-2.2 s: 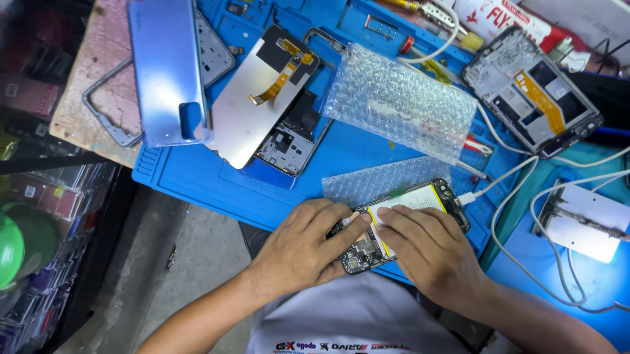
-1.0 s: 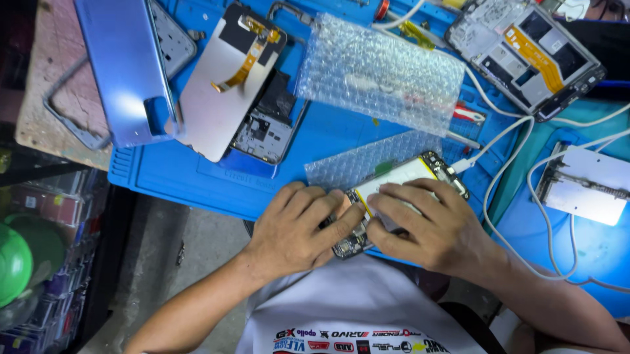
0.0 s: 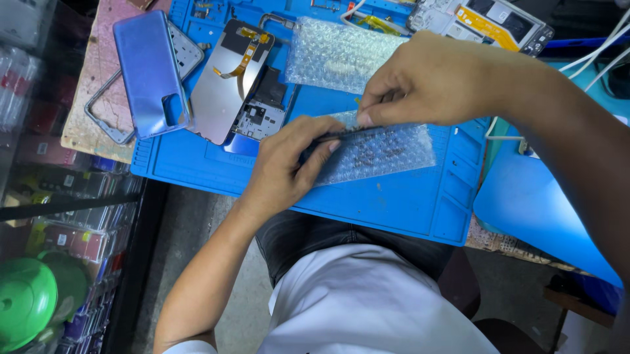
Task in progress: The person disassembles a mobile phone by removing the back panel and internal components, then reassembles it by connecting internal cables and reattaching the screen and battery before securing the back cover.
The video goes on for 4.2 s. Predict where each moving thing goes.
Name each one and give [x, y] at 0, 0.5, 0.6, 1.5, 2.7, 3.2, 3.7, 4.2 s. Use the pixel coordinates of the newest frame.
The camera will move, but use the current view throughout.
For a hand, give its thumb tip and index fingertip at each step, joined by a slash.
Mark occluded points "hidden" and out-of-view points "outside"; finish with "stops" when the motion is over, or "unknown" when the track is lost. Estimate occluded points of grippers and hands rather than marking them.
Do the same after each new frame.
opened phone chassis: [359, 134] [356, 141] [354, 141] [378, 122] [386, 113] [391, 114] [388, 124] [377, 130]
left hand: [337, 145]/[339, 123] [336, 149]/[344, 131] [336, 151]/[344, 131] [338, 134]/[338, 108] [341, 132]/[342, 109] [344, 133]/[346, 111] [348, 139]/[351, 120] [350, 140]/[354, 124]
right hand: [368, 125]/[374, 117] [363, 140]/[361, 130] [369, 139]/[370, 131] [364, 111]/[373, 107] [368, 110]/[375, 102] [373, 111]/[378, 108] [383, 123]/[377, 119] [383, 126]/[376, 122]

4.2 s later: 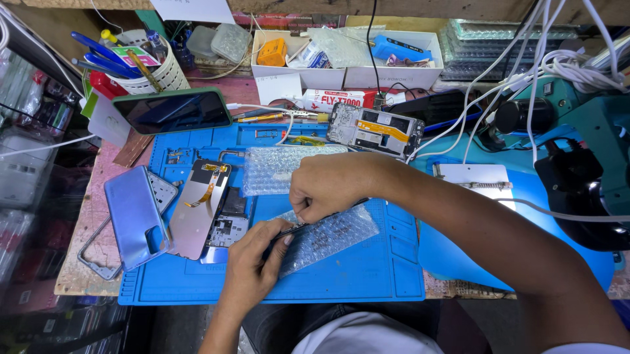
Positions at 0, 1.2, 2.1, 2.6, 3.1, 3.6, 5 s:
opened phone chassis: [307, 224] [308, 223] [315, 235] [312, 235] [318, 228] [313, 228] [296, 209]
white charging cable: hidden hidden [417, 174] [411, 175] [422, 167] [418, 172] [398, 162]
left hand: [289, 236]/[288, 224] [288, 233]/[287, 221] [286, 271]/[283, 229] [284, 264]/[282, 232] [285, 261]/[290, 231] [277, 258]/[285, 230] [271, 228]/[267, 219]
right hand: [309, 220]/[306, 218] [309, 212]/[311, 209] [379, 228]/[360, 206] [375, 228]/[356, 209] [375, 220]/[360, 207] [371, 221]/[358, 208] [353, 202]/[350, 191]

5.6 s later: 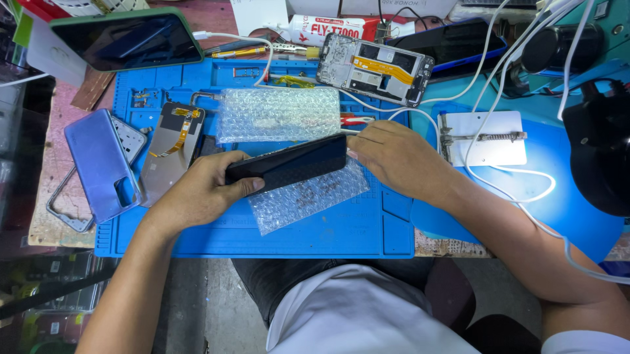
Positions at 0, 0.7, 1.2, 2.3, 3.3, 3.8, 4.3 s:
opened phone chassis: [287, 163] [287, 163] [288, 163] [300, 206] [301, 200] [306, 186] [310, 184]
white phone battery with yellow edges: hidden hidden hidden [308, 201] [307, 195] [309, 182] [313, 180]
left hand: [262, 185]/[258, 181] [263, 186]/[262, 178] [261, 184]/[257, 181] [279, 249]/[263, 191] [286, 251]/[254, 184] [282, 229]/[257, 178] [292, 226]/[262, 180]
right hand: [353, 161]/[351, 147] [353, 161]/[351, 148] [354, 163]/[350, 147] [306, 267]/[286, 210] [288, 269]/[281, 205] [320, 281]/[307, 231] [392, 232]/[396, 217]

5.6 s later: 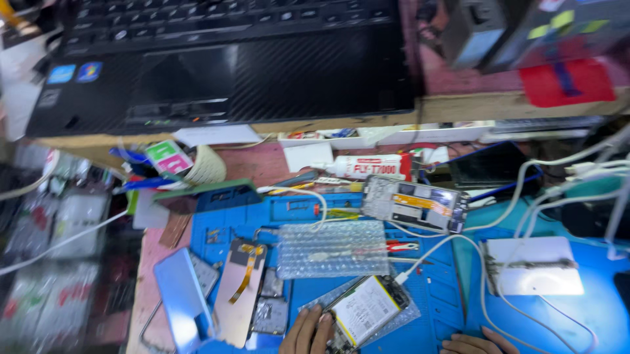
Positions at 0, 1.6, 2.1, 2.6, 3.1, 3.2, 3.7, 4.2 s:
opened phone chassis: [362, 311] hidden hidden outside outside outside outside outside
white phone battery with yellow edges: [365, 309] hidden hidden [371, 353] outside outside hidden hidden
right hand: [459, 345]/[443, 331] outside [430, 339]/[439, 343] outside outside outside outside/[377, 344] outside

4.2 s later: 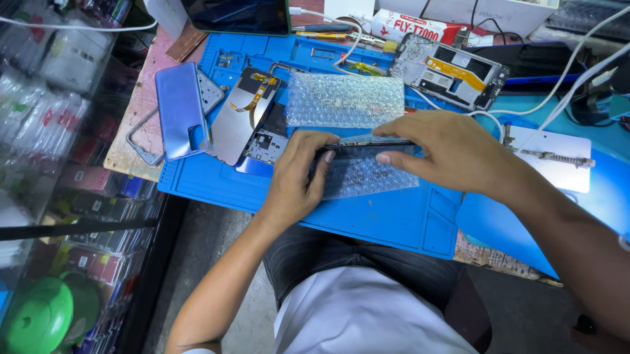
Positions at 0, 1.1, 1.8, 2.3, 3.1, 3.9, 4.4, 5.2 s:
opened phone chassis: [372, 145] [347, 148] [368, 148] [375, 155] [359, 147] [348, 146] [343, 144] [341, 141]
silver craft knife: [421, 121] [421, 121] [421, 121] [421, 122] [422, 124] [411, 119] [407, 117] [404, 103]
wide bubble wrap pouch: [345, 100] [345, 100] [343, 98] [341, 99] [333, 95] stops
left hand: [329, 155]/[331, 140] [328, 155]/[330, 139] [329, 154]/[330, 141] [337, 161]/[338, 142] [337, 156]/[328, 141] [322, 157]/[316, 143] [325, 154]/[319, 141] [323, 151]/[317, 137]
right hand: [382, 161]/[380, 140] [346, 146]/[353, 138] [398, 98]/[403, 96] [423, 119]/[430, 113] [379, 126]/[383, 114] [358, 140]/[361, 133] [355, 146]/[356, 136] [353, 139]/[353, 130]

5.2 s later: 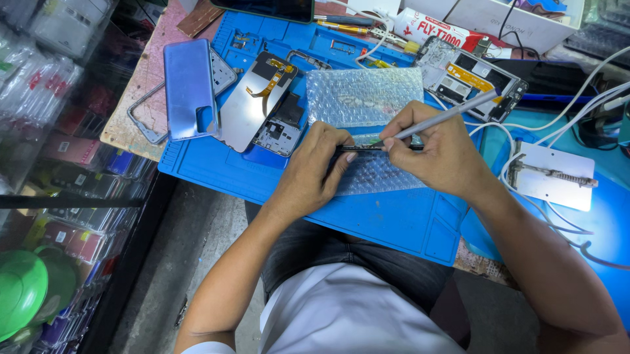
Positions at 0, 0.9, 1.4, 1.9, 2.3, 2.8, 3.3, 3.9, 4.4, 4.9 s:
opened phone chassis: [374, 148] [377, 176] [385, 177] [378, 179] [383, 180] [383, 180] [383, 179] [380, 181] [375, 180] [385, 160]
white phone battery with yellow edges: hidden [376, 177] [388, 178] [379, 180] [374, 97] [366, 90] stops
white charging cable: [492, 124] [492, 124] [492, 124] [492, 124] [492, 124] [497, 138] [497, 140] [508, 137] [491, 125] [491, 125]
silver craft knife: [441, 117] [421, 210] [444, 144] [452, 123] stops
left hand: [354, 156]/[350, 141] [343, 205]/[349, 182] [350, 209]/[353, 179] [348, 209]/[350, 181] [349, 211]/[350, 183] [348, 208]/[346, 180] [348, 202]/[343, 179] [342, 212]/[345, 169] [345, 213]/[333, 157] [370, 215]/[339, 163]
right hand: [386, 147]/[387, 139] [400, 183]/[390, 165] [444, 135]/[435, 108] [385, 161]/[392, 155] [389, 64]/[398, 56] [443, 186]/[440, 167] [444, 180]/[439, 168] [444, 184]/[438, 160] [386, 207]/[379, 160] [381, 190]/[383, 184]

